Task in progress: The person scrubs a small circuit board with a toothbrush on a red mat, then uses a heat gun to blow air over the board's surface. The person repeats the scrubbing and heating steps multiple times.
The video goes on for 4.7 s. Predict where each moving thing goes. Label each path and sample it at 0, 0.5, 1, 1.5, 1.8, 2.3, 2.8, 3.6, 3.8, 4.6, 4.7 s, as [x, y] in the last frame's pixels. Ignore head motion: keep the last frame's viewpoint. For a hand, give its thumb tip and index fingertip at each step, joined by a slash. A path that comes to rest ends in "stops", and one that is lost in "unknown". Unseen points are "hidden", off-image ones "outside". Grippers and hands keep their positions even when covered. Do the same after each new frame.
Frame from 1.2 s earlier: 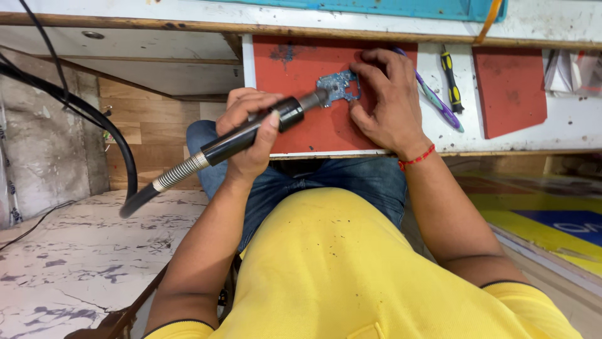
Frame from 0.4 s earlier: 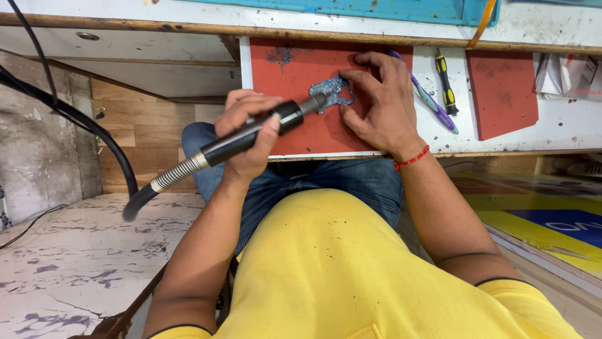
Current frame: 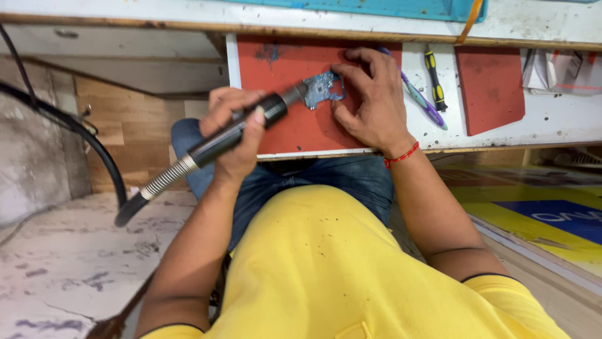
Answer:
black heat gun with hose: [238, 131] [249, 139] [243, 131] [237, 132] [244, 140] [244, 140] [237, 131] [249, 139] [246, 139] [228, 136] [232, 144]
left hand: [268, 121]/[265, 107] [273, 121]/[268, 106] [267, 116]/[261, 102] [263, 117]/[258, 100] [269, 123]/[261, 108] [268, 122]/[262, 106] [264, 117]/[258, 101] [274, 121]/[265, 104] [274, 124]/[267, 107] [255, 121]/[253, 111] [254, 120]/[250, 109]

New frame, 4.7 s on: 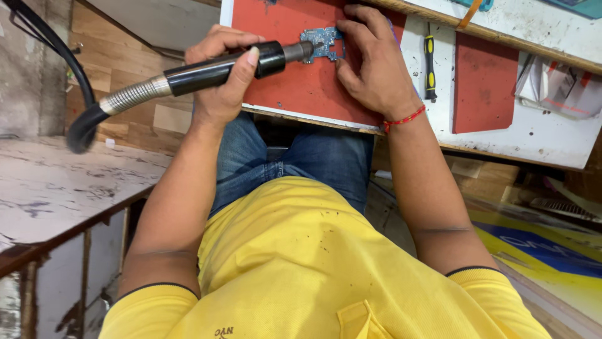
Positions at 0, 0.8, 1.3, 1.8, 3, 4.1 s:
black heat gun with hose: [224, 69] [226, 61] [229, 69] [220, 59] [234, 69] [235, 74]
left hand: [252, 48]/[251, 37] [257, 46]/[257, 40] [257, 51]/[254, 37] [250, 49]/[247, 36] [264, 54]/[261, 40] [266, 62]/[260, 48]

